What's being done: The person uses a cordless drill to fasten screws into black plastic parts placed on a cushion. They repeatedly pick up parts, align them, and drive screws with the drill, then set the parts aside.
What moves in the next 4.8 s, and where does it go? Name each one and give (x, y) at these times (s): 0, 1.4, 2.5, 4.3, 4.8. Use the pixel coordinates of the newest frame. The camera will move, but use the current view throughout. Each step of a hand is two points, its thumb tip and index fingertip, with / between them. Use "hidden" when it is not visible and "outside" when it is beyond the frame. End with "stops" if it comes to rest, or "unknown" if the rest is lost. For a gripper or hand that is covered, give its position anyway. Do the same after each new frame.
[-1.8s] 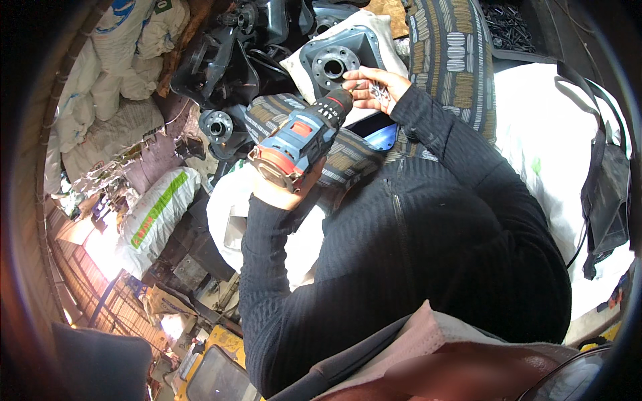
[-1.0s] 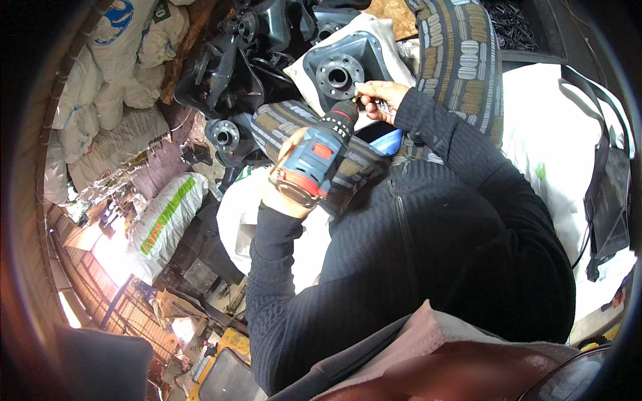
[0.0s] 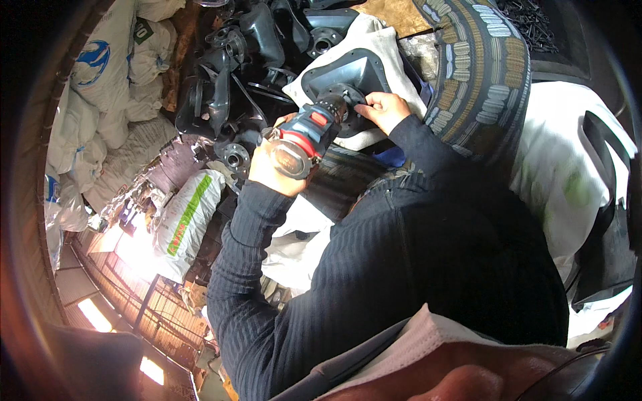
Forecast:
blue and red cordless drill: (306, 135) (367, 188) stops
black plastic horn with round flange: (346, 88) (208, 159) (211, 110) stops
black plastic horn with round flange: hidden hidden (304, 225) (348, 113) (343, 107)
left hand: (307, 153)/(300, 117) (311, 200)/(298, 199) (296, 193)/(290, 190) (360, 106)/(333, 81) (345, 100)/(326, 82)
right hand: (356, 109)/(365, 112) (195, 160)/(203, 149) (564, 32)/(557, 13) outside (356, 78)/(374, 74)

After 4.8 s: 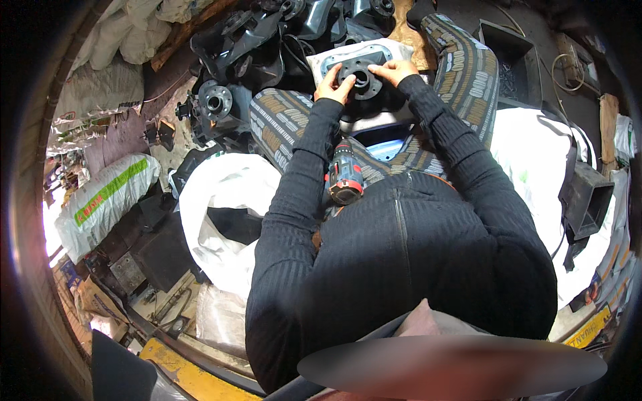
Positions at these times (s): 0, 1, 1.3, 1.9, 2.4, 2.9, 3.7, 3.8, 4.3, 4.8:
blue and red cordless drill: (343, 178) (343, 178) (343, 178) (291, 157) (311, 146) (290, 150) (295, 138) (284, 122) (287, 109) (275, 84)
black plastic horn with round flange: (358, 80) (369, 80) (371, 79) (368, 72) (368, 72) (368, 72) (368, 72) (368, 72) (369, 72) (373, 69)
left hand: (357, 80)/(343, 67) (360, 74)/(361, 56) (353, 82)/(342, 52) (322, 161)/(315, 125) (343, 151)/(344, 128) (321, 165)/(316, 150) (320, 134)/(329, 117) (317, 124)/(318, 105) (309, 109)/(311, 87) (309, 94)/(311, 68)
right hand: (370, 70)/(379, 76) (376, 77)/(383, 84) (392, 69)/(389, 73) (387, 82)/(365, 70) (386, 88)/(358, 73) (381, 83)/(363, 80) (391, 83)/(379, 90) (401, 76)/(391, 80) (369, 77)/(372, 86) (364, 63)/(370, 73)

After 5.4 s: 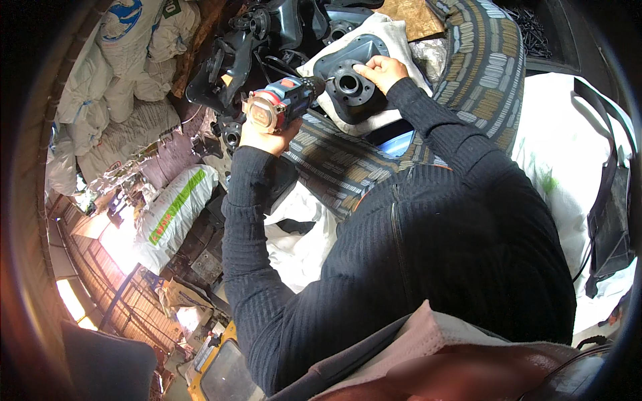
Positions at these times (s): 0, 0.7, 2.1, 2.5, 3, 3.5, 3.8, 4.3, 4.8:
blue and red cordless drill: (281, 104) (296, 117) (369, 180) (369, 180) (369, 180) (365, 177) (317, 167) (328, 156) (328, 157)
handful of silver screws: hidden hidden (371, 89) (376, 83) (386, 77) (384, 73) (387, 94) (382, 98) (378, 104)
left hand: (292, 124)/(282, 96) (302, 127)/(301, 108) (356, 83)/(348, 82) (294, 74)/(282, 73) outside (347, 205)/(336, 172) (322, 194)/(312, 172) (337, 185)/(331, 162) (338, 179)/(331, 155)
right hand: (354, 70)/(368, 75) (358, 75)/(372, 81) (360, 65)/(341, 54) (371, 60)/(352, 54) (384, 59)/(371, 50) (378, 55)/(356, 47) (381, 76)/(356, 64) (374, 74)/(352, 67) (370, 77)/(354, 75)

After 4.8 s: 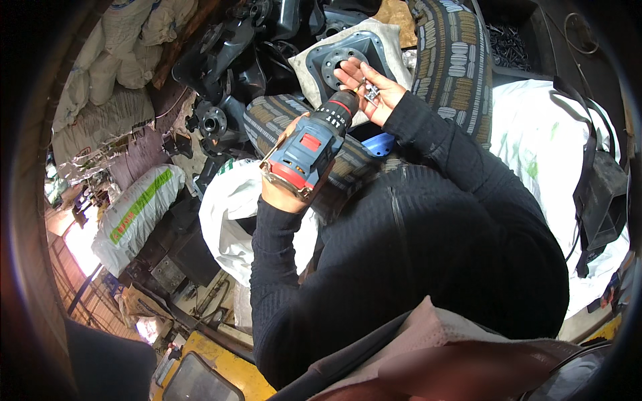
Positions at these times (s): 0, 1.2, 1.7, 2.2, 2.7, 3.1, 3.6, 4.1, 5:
blue and red cordless drill: (309, 148) (292, 90) (289, 53) (303, 92) (290, 81) (310, 141) (304, 139) (294, 145) (307, 161)
handful of silver screws: (370, 91) hidden hidden hidden hidden (378, 88) (370, 92) (374, 100) (376, 107)
left hand: (327, 159)/(323, 130) (306, 98)/(300, 81) (302, 62)/(301, 47) (310, 91)/(306, 75) (305, 93)/(300, 64) (331, 161)/(324, 139) (320, 164)/(310, 137) (312, 164)/(306, 146) (314, 180)/(301, 151)
right hand: (366, 64)/(350, 62) (354, 78)/(358, 76) (352, 80)/(355, 82) (350, 82)/(354, 86) (367, 69)/(362, 69) (376, 70)/(355, 56) (363, 74)/(344, 64) (357, 82)/(347, 80) (356, 89)/(346, 88)

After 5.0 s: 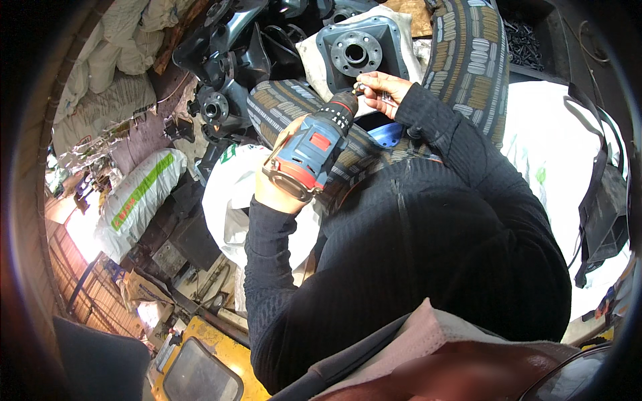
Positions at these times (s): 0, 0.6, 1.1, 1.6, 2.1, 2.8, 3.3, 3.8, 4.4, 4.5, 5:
blue and red cordless drill: (313, 150) (297, 119) (295, 113) (313, 125) (286, 123) (300, 132) (295, 113) (309, 106) (314, 112) (314, 112) (325, 120)
handful of silver screws: (386, 98) (401, 71) hidden hidden hidden hidden (412, 70) hidden hidden hidden hidden
left hand: (320, 173)/(308, 143) (311, 132)/(304, 116) (310, 135)/(291, 105) (317, 128)/(315, 98) (306, 139)/(302, 118) (326, 159)/(321, 137) (315, 139)/(312, 118) (320, 121)/(320, 102) (328, 119)/(330, 104) (324, 123)/(323, 102) (336, 110)/(337, 95)
right hand: (366, 79)/(356, 78) (392, 53)/(384, 44) (365, 21)/(363, 16) (364, 25)/(364, 19) (374, 31)/(366, 23) (382, 71)/(369, 63) (406, 41)/(392, 47) (356, 51)/(376, 69) (355, 55)/(376, 73) stops

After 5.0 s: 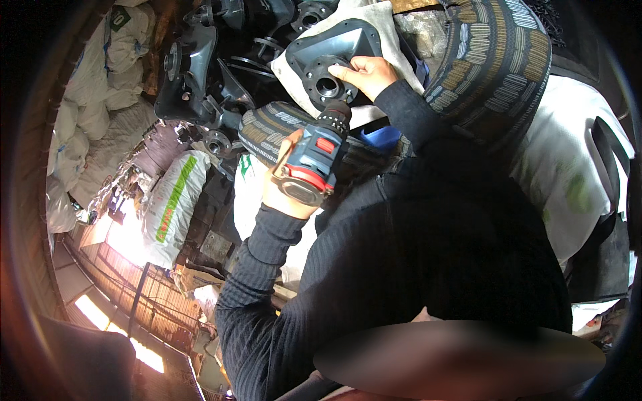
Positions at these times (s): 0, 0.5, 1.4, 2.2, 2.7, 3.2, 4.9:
blue and red cordless drill: (316, 155) (317, 133) (333, 181) stops
black plastic horn with round flange: (331, 66) (334, 67) (175, 121) (218, 83) (214, 110) stops
black plastic horn with round flange: hidden hidden hidden hidden (246, 232) (331, 43) (344, 89)
handful of silver screws: hidden hidden hidden hidden (290, 88) (382, 51) hidden
left hand: (320, 161)/(320, 135) (327, 155)/(316, 128) (284, 227)/(282, 221) (302, 188)/(302, 184) (229, 263)/(224, 255) (285, 32)/(286, 26) (359, 133)/(363, 122)
right hand: (332, 72)/(362, 83) (335, 64)/(359, 74) (164, 104)/(182, 87) (215, 53)/(235, 56) (275, 40)/(248, 85) (369, 36)/(355, 29) unknown

